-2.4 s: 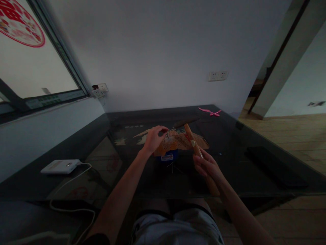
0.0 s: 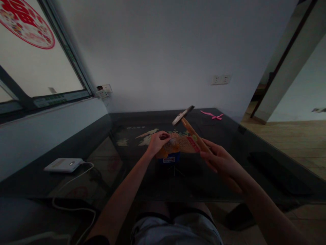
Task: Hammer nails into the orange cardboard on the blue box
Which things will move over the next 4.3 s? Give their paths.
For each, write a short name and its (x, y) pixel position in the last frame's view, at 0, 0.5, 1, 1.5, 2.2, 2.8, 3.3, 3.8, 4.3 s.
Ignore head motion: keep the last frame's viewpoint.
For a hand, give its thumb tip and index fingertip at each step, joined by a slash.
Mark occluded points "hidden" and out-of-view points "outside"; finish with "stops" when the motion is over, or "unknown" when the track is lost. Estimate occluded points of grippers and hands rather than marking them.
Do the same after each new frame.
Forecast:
wooden-handled hammer: (200, 141) (197, 140) (195, 142) (192, 147) (193, 145) (199, 144) (202, 149) stops
small metal nail: hidden hidden hidden hidden hidden hidden (172, 166) (168, 162) (164, 164)
left hand: (171, 139)/(170, 137) (171, 140)/(170, 139) (171, 141)/(170, 140) (171, 141)/(170, 140) (171, 141)/(170, 140) (170, 142)/(170, 137) (168, 168)/(170, 166) (169, 168)/(168, 168) (157, 172)/(163, 167)
right hand: (199, 153)/(195, 139) (197, 153)/(189, 139) (197, 156)/(189, 140) (196, 160)/(188, 143) (196, 160)/(188, 144) (204, 155)/(196, 146) (204, 160)/(199, 153) stops

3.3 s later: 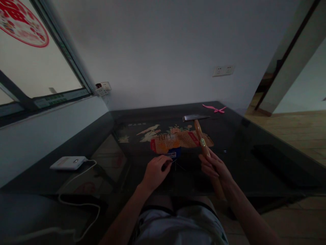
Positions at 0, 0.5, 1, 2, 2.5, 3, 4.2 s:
wooden-handled hammer: (203, 144) (204, 144) (203, 145) (201, 146) (203, 141) (197, 137) (197, 138)
small metal nail: (173, 161) (169, 158) (165, 160) (174, 131) (173, 132) stops
left hand: (169, 164)/(171, 162) (170, 163)/(169, 163) (158, 167)/(164, 163) (171, 133)/(173, 131) (172, 135)/(173, 133) (172, 135)/(172, 134) (173, 137)/(173, 136)
right hand: (206, 155)/(200, 148) (206, 156)/(203, 150) (205, 156)/(201, 149) (204, 158)/(198, 147) (202, 151)/(198, 139) (199, 151)/(189, 135) (199, 152)/(191, 136)

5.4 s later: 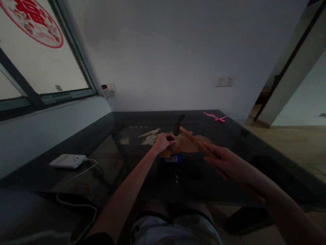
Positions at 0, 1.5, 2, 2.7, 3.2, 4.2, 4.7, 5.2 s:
wooden-handled hammer: (200, 146) (201, 149) (202, 148) (210, 156) (217, 162) (219, 169) stops
small metal nail: hidden (176, 171) (176, 171) (176, 171) (176, 169) (172, 173) (181, 160) (176, 134)
left hand: (175, 142)/(175, 141) (176, 141)/(175, 141) (176, 142)/(176, 141) (175, 140)/(176, 137) (173, 173)/(171, 173) (170, 176)/(172, 175) (179, 164)/(179, 160) (177, 135)/(177, 134)
right hand: (203, 160)/(195, 146) (203, 162)/(198, 149) (204, 162)/(198, 149) (212, 169)/(207, 157) (219, 177)/(215, 163) (220, 183)/(217, 169) stops

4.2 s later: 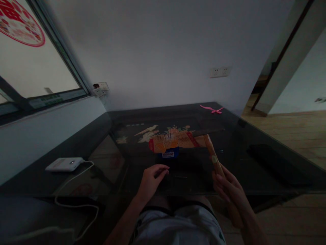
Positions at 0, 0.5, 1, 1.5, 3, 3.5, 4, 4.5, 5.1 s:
wooden-handled hammer: (215, 161) (215, 160) (215, 160) (209, 158) (196, 140) (196, 138) (195, 142) (195, 143) (201, 142)
small metal nail: (169, 169) (175, 155) (171, 129) (172, 132) (173, 134) stops
left hand: (167, 171)/(169, 170) (174, 159)/(174, 155) (172, 130)/(172, 129) (172, 132)/(172, 132) (173, 136)/(172, 134) stops
right hand: (216, 174)/(213, 161) (216, 174)/(213, 161) (216, 174)/(213, 163) (211, 171)/(208, 158) (199, 154)/(191, 139) (199, 153)/(193, 139) (198, 156)/(192, 142) (198, 156)/(192, 143) (203, 155)/(199, 142)

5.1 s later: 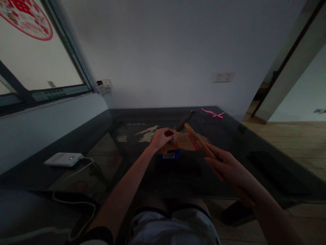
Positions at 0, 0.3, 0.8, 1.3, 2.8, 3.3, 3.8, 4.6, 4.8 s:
wooden-handled hammer: (203, 146) (214, 155) (222, 168) (221, 168) (219, 167) (213, 159) (199, 143) (199, 146) (199, 142)
small metal nail: hidden hidden (179, 180) (182, 175) (178, 134) stops
left hand: (174, 136)/(174, 135) (173, 137)/(174, 130) (177, 184)/(176, 180) (176, 173)/(178, 174) (176, 134)/(177, 133) (177, 135)/(177, 134) (176, 137)/(175, 136) stops
right hand: (205, 159)/(200, 145) (214, 169)/(210, 155) (223, 183)/(219, 171) (222, 182)/(219, 170) (221, 181)/(217, 169) (214, 173)/(210, 160) (202, 157)/(194, 145) stops

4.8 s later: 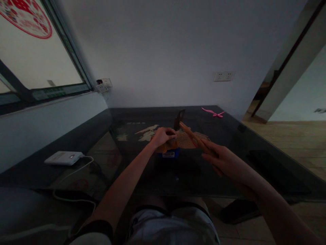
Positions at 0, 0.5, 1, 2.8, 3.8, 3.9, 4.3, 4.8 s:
wooden-handled hammer: (199, 141) (199, 143) (213, 139) (215, 162) (206, 151) stops
orange cardboard: (181, 142) (181, 142) (181, 142) (204, 131) (214, 129) stops
blue box: (169, 154) (169, 154) (169, 154) (194, 141) (201, 139) stops
left hand: (175, 137)/(176, 136) (175, 136)/(175, 136) (177, 137)/(176, 131) (191, 144)/(188, 133) (189, 150)/(189, 142) (189, 150)/(189, 142) (189, 151)/(189, 144) (192, 154)/(188, 144)
right hand: (201, 157)/(194, 143) (200, 159)/(195, 144) (218, 154)/(213, 142) (212, 164)/(210, 161) (202, 152)/(202, 150) stops

